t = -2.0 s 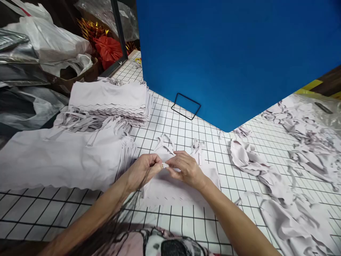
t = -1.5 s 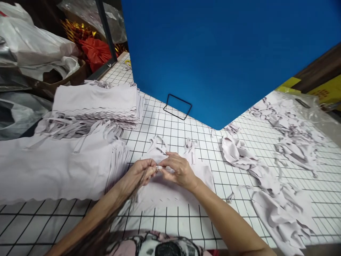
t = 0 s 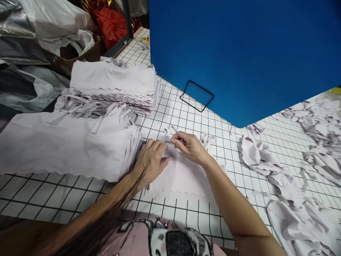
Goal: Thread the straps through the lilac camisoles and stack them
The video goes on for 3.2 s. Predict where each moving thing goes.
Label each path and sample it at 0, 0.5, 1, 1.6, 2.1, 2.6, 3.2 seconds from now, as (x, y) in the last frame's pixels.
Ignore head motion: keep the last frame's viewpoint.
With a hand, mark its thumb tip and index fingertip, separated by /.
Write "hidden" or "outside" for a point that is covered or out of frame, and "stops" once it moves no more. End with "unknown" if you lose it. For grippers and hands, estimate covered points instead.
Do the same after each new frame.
left hand: (169, 158)/(168, 152) (180, 160)/(179, 161) (179, 159)/(175, 164) (180, 159)/(176, 163) (181, 160)/(177, 163) (179, 163)/(177, 162) (176, 169)/(182, 164)
right hand: (173, 140)/(173, 143) (187, 153)/(185, 155) (184, 156)/(183, 159) (184, 157)/(183, 159) (184, 157)/(183, 161) (180, 131)/(180, 126) (168, 142)/(171, 141)

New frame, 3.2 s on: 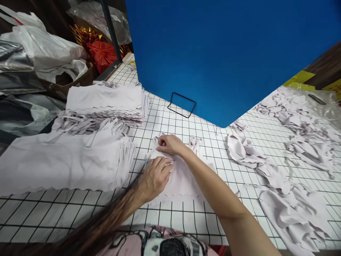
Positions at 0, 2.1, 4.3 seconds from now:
lilac camisole: (180, 179) outside (79, 148)
right hand: (159, 149)/(163, 147) (82, 108)/(101, 96) unknown

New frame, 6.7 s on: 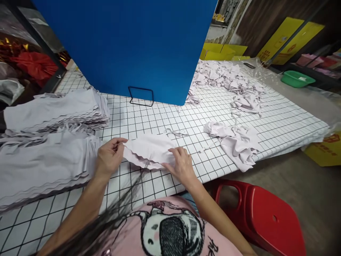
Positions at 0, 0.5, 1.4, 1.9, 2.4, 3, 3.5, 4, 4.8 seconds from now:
lilac camisole: (149, 151) (153, 154) (157, 120) (156, 96) (147, 56) (157, 154) (154, 154) stops
left hand: (122, 146)/(126, 142) (140, 132)/(145, 125) (153, 141)/(151, 125) (91, 82)/(100, 91) (64, 10)/(93, 27) (127, 175)/(134, 170) (174, 143)/(176, 138) (175, 144)/(176, 135) (175, 143)/(178, 139)
right hand: (167, 160)/(171, 151) (159, 144)/(156, 131) (158, 70)/(165, 78) (240, 22)/(241, 46) (202, 46)/(209, 50) (190, 162)/(185, 160) (168, 123)/(172, 125) (163, 110)/(163, 113) (169, 130)/(173, 132)

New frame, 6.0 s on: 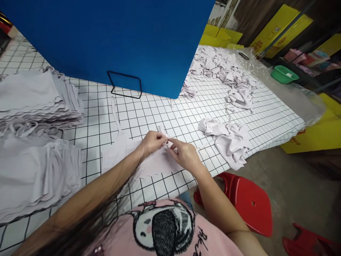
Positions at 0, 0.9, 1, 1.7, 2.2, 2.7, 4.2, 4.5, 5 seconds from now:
lilac camisole: (144, 158) (151, 157) (151, 157) (148, 158) (148, 159) (146, 160) stops
left hand: (171, 138)/(168, 143) (166, 125)/(163, 128) (167, 131)/(164, 132) (163, 137)/(163, 140) (159, 149)/(157, 148) (159, 147)/(156, 152) stops
right hand: (169, 148)/(168, 142) (167, 134)/(166, 136) (167, 131)/(167, 133) (163, 134)/(158, 134) (162, 139)/(162, 141) (158, 145)/(158, 146) stops

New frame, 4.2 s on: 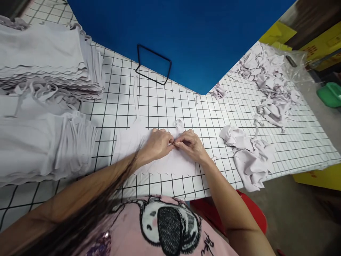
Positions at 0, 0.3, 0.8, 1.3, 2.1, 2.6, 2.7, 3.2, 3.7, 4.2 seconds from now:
lilac camisole: (157, 155) (157, 156) (156, 155) (157, 155) (158, 153) (159, 154) (158, 154) (149, 154) (147, 157) (155, 163)
left hand: (176, 144)/(170, 147) (176, 145)/(170, 147) (175, 145)/(170, 147) (175, 145)/(171, 147) (176, 144)/(175, 139) (175, 141)/(176, 135) (161, 128)/(160, 128) (141, 119)/(142, 121) (140, 119)/(142, 121) (142, 131)/(145, 141)
right hand: (175, 143)/(175, 145) (175, 142)/(175, 144) (175, 143)/(175, 145) (176, 143)/(176, 145) (184, 108)/(185, 109) (185, 116)/(188, 114) (186, 117)/(191, 116) (140, 110)/(148, 118) (154, 114)/(152, 116) (155, 155)/(144, 151)

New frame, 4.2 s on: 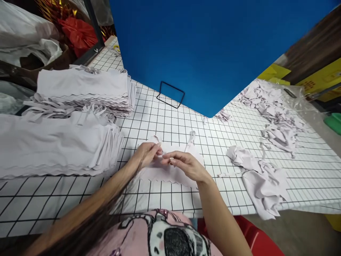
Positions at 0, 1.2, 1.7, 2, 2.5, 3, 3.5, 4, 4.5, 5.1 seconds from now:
lilac camisole: (170, 169) (166, 163) (162, 161) (161, 161) (160, 161) (160, 162) (168, 162) (177, 156) (181, 175) (181, 175)
lilac camisole: (241, 158) (241, 158) (241, 158) (241, 158) (241, 158) (241, 158) (241, 158) (241, 158) (212, 141) (203, 170)
left hand: (161, 142)/(161, 151) (164, 153)/(163, 155) (161, 152)/(158, 152) (160, 151)/(158, 151) (160, 151)/(158, 153) (162, 150)/(159, 153) (159, 152)/(161, 146) (163, 164)/(171, 150) (225, 166)/(218, 153) (216, 165)/(206, 158)
right hand: (173, 161)/(164, 157) (165, 150)/(160, 149) (163, 145)/(164, 148) (161, 147)/(162, 149) (161, 148)/(162, 149) (165, 147)/(165, 151) (170, 121)/(166, 122) (199, 135)/(201, 130) (295, 143)/(269, 144) (255, 155)/(248, 166)

